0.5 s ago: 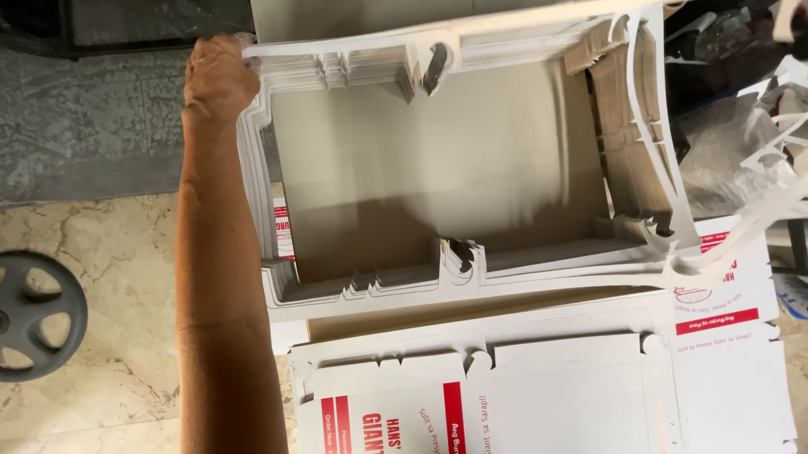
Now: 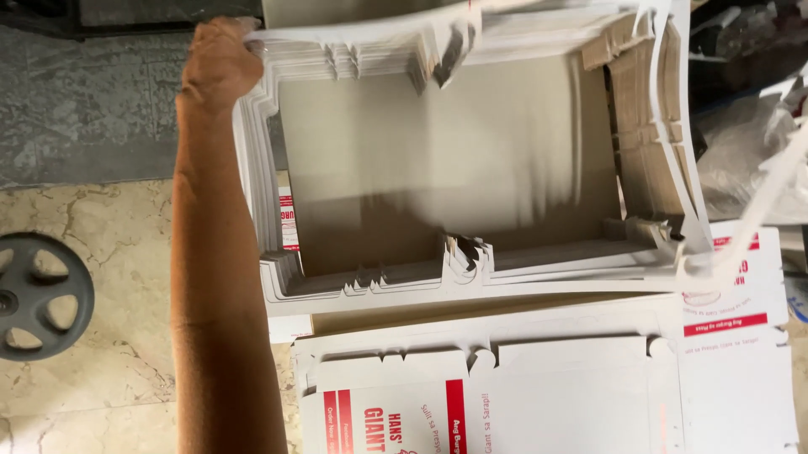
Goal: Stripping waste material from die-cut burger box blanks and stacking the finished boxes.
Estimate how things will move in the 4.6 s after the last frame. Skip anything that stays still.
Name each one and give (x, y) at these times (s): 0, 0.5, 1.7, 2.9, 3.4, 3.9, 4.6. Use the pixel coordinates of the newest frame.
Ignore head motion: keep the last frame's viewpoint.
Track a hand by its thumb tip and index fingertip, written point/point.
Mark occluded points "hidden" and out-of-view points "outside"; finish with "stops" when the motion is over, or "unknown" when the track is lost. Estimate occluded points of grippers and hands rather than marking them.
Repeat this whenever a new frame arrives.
white cardboard waste frames: (486, 149) (433, 176) (481, 188) (753, 93) outside outside outside
left hand: (257, 47)/(248, 31) (334, 234)/(319, 198) (325, 325)/(334, 305) unknown

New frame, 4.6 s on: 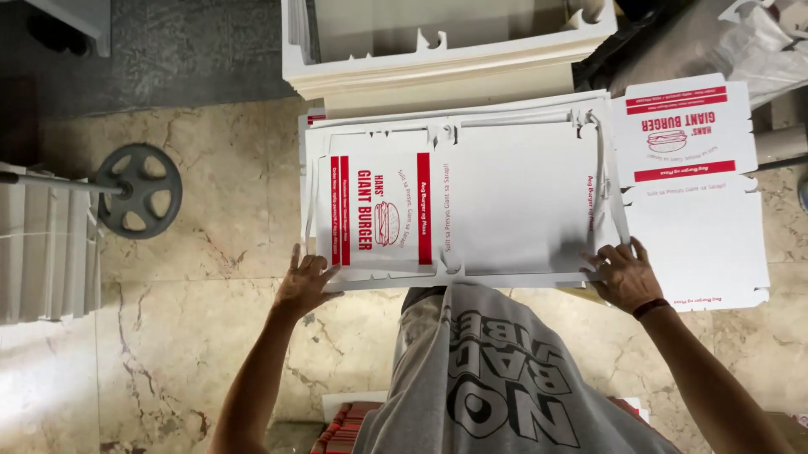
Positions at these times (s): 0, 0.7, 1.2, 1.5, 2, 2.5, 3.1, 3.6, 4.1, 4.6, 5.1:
white cardboard waste frames: (465, 195) (457, 194) (455, 194) (454, 187) (454, 183) (455, 185) (473, 191) (454, 199) (457, 196) (452, 191) (459, 181)
left hand: (340, 295)/(339, 263) (366, 166)/(366, 145) (425, 130)/(433, 123) (423, 125)/(429, 121) (427, 130)/(430, 124) (416, 126)/(430, 110) (334, 133)/(324, 106) (331, 137)/(329, 134) stops
right hand: (586, 272)/(583, 253) (582, 145)/(588, 132) (475, 122)/(480, 120) (477, 114)/(482, 119) (479, 120)/(478, 122) (471, 119)/(470, 107) (602, 166)/(620, 157) (610, 157)/(623, 152) (616, 162)/(623, 159) (617, 172)/(620, 167) (617, 166)/(620, 165)

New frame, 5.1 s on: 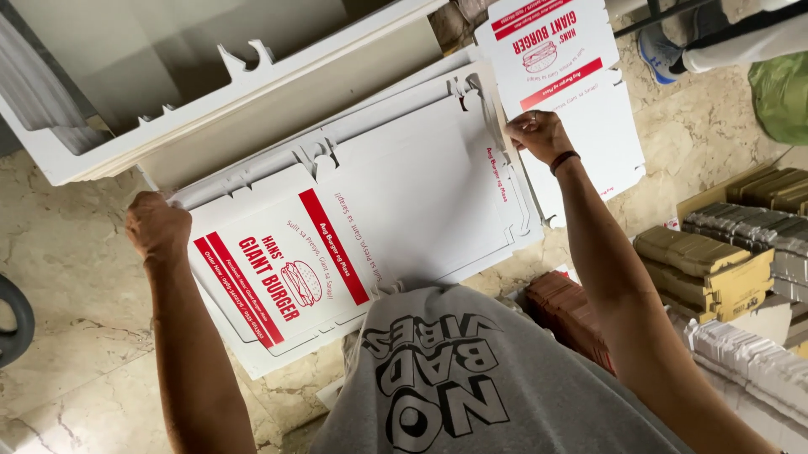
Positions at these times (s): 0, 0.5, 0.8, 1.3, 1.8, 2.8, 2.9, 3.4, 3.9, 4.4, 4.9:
white cardboard waste frames: (353, 208) (356, 213) (349, 210) (355, 208) (356, 212) (361, 219) (369, 215) (373, 226) (355, 253) (367, 232) (363, 232)
left hand: (174, 208)/(166, 208) (170, 208)/(167, 203) (172, 210)/(167, 208) (169, 208)/(164, 193) (166, 200)/(155, 201) (176, 262)/(135, 257) (208, 303)/(174, 300) (218, 354)/(220, 343) (65, 383)/(42, 373) (212, 354)/(194, 347) (227, 347)/(212, 345)
right hand: (505, 135)/(507, 131) (508, 167)/(516, 147) (507, 177)/(517, 160) (497, 185)/(503, 160) (519, 174)/(523, 159) (498, 171)/(506, 154) (494, 169)/(505, 156) (513, 165)/(513, 148) (546, 105)/(558, 98) (506, 169)/(513, 150) (505, 170)/(512, 158)

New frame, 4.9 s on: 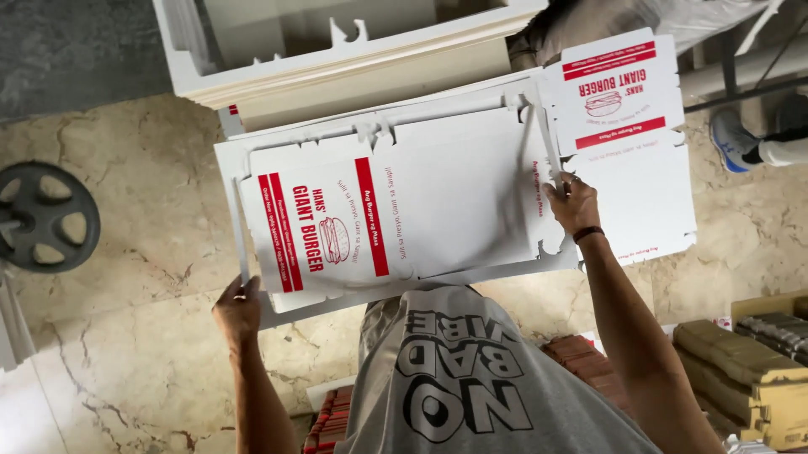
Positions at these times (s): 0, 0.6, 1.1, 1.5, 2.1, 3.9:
white cardboard waste frames: (404, 208) (386, 170) outside outside outside outside
left hand: (256, 278)/(244, 273) (111, 199)/(101, 196) outside outside outside (165, 20)/(163, 17)
right hand: (551, 186)/(560, 177) (613, 75)/(623, 72) outside outside outside outside

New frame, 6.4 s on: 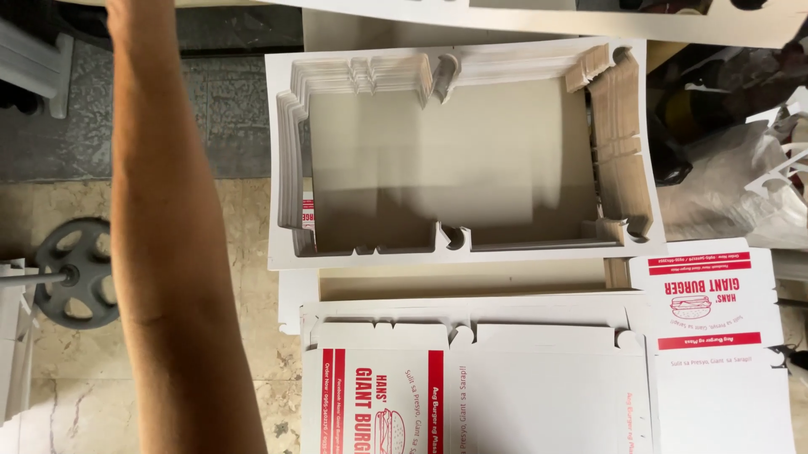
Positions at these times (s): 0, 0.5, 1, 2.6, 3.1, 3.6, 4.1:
white cardboard waste frames: hidden hidden (491, 88) (458, 183) stops
white and red burger box blanks: (477, 391) (477, 391) (477, 391) (477, 391) (459, 383) (453, 368) (469, 383)

